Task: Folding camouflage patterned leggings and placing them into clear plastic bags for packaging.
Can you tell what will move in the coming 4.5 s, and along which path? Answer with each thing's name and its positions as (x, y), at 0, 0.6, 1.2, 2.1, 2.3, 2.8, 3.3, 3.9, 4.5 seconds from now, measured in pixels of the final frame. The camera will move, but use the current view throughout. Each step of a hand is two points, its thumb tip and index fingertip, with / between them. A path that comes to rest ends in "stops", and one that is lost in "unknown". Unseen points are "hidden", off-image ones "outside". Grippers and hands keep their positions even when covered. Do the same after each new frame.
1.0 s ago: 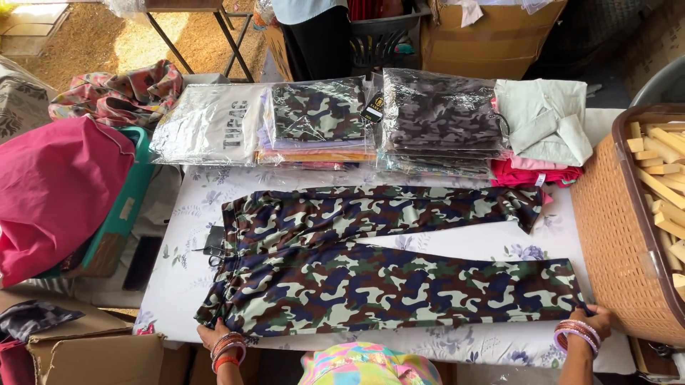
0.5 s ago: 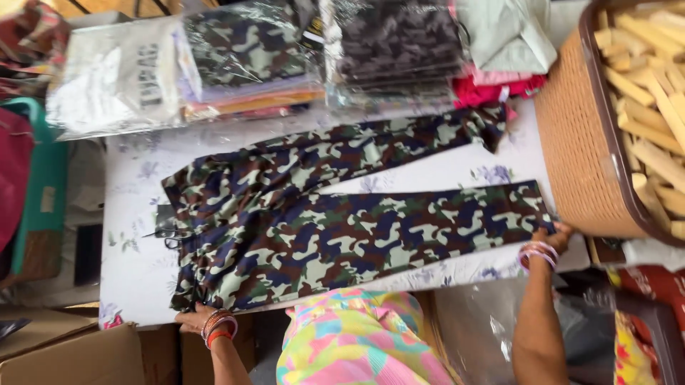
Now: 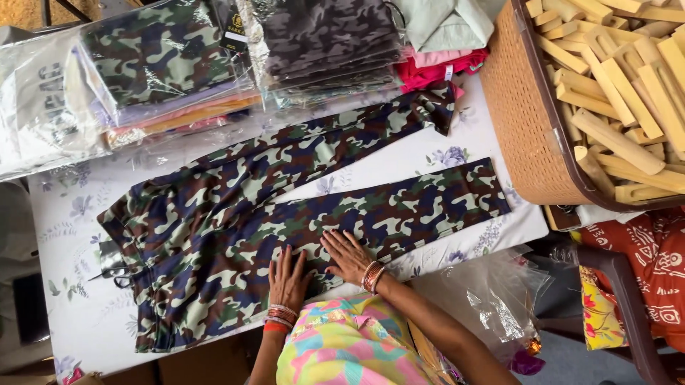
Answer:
green camouflage leggings: (294, 227) (298, 208) (282, 211) (288, 213) (289, 214) (289, 223) (289, 220) (285, 221) (284, 217)
left hand: (305, 273)/(296, 250) (270, 269)/(245, 257) (223, 261)/(194, 254) (154, 261)/(125, 270) (199, 249)/(167, 247) (175, 274)/(149, 268) (172, 271)/(146, 267) (212, 269)/(193, 263) (150, 267)/(143, 259)
right hand: (332, 264)/(330, 232) (466, 165)/(486, 144) (404, 182)/(422, 159) (384, 198)/(406, 182) (353, 213)/(369, 189) (421, 188)/(441, 172) (450, 165)/(477, 154) (377, 211)/(385, 185) (450, 165)/(465, 145)

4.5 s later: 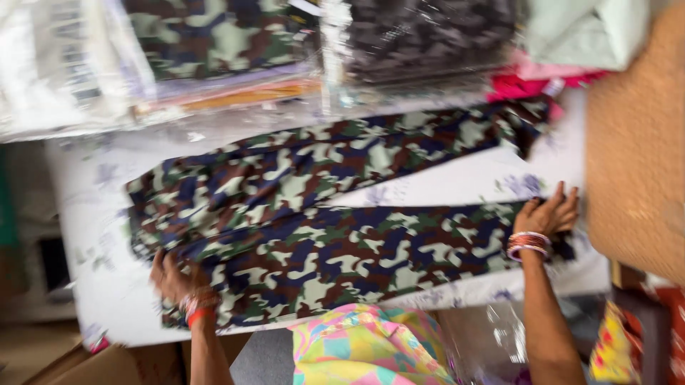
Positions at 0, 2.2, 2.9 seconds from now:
green camouflage leggings: (337, 230) (354, 244) (355, 249)
left hand: (186, 262)/(178, 252) (187, 293)/(183, 291) (228, 278)/(226, 274)
right hand: (533, 198)/(561, 180) (566, 246)/(573, 229) (559, 209)/(564, 194)

